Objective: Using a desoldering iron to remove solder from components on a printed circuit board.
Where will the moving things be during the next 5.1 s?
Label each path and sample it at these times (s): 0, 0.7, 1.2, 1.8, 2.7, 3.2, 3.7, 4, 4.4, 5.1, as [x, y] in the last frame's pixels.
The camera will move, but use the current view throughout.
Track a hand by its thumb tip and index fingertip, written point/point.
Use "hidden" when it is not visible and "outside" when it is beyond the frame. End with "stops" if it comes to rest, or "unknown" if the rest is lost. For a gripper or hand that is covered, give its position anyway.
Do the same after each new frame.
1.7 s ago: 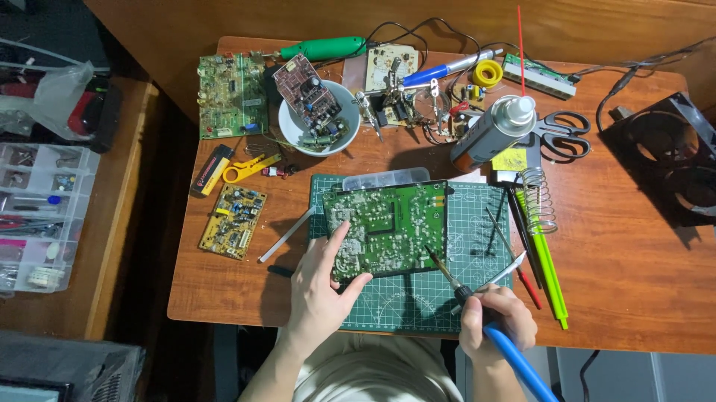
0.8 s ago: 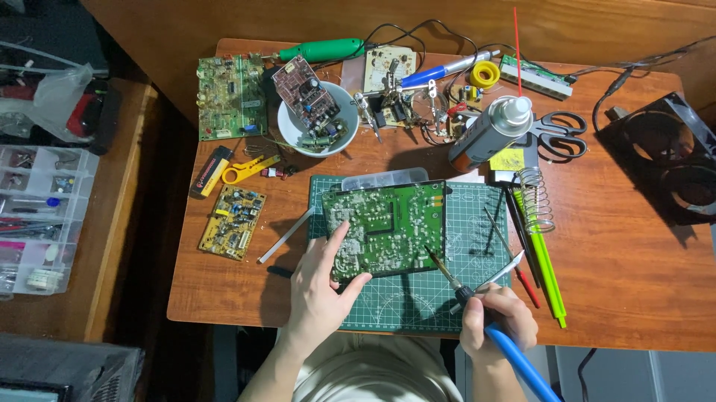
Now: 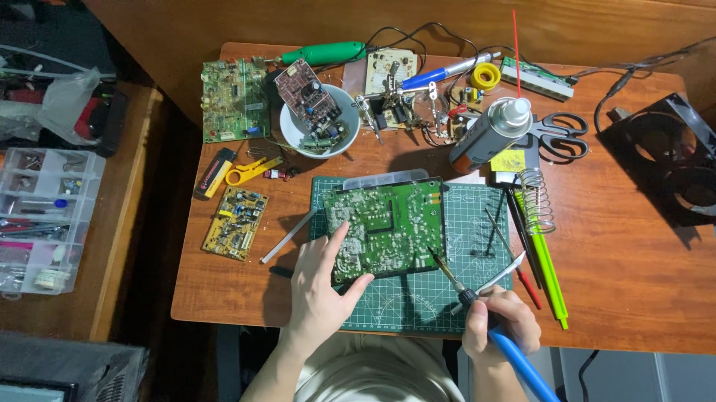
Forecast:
blue-handled desoldering iron: [492, 329] [491, 328] [492, 321] [485, 317] [487, 319] [486, 317] [488, 315] [492, 317] stops
right hand: [480, 303]/[484, 305] [475, 299]/[481, 301] [477, 291]/[482, 302] [472, 287]/[474, 300] [474, 289]/[476, 299] [472, 287]/[475, 299] [474, 286]/[476, 294] [477, 289]/[479, 295] [478, 289]/[481, 295] [483, 287]/[484, 295]

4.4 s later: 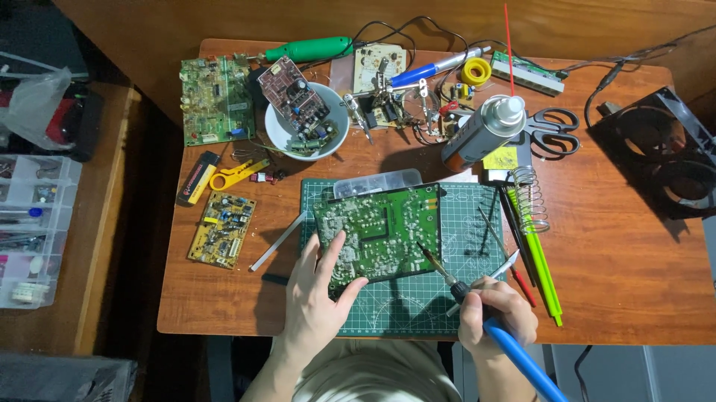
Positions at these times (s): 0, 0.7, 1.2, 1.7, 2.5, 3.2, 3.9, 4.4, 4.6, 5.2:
blue-handled desoldering iron: [489, 324] [493, 324] [503, 324] [499, 314] [491, 322] stops
right hand: [474, 294]/[477, 300] [479, 293]/[480, 300] [486, 292]/[489, 298] [481, 290]/[489, 289] [474, 294]/[479, 299] [472, 295]/[477, 299] stops

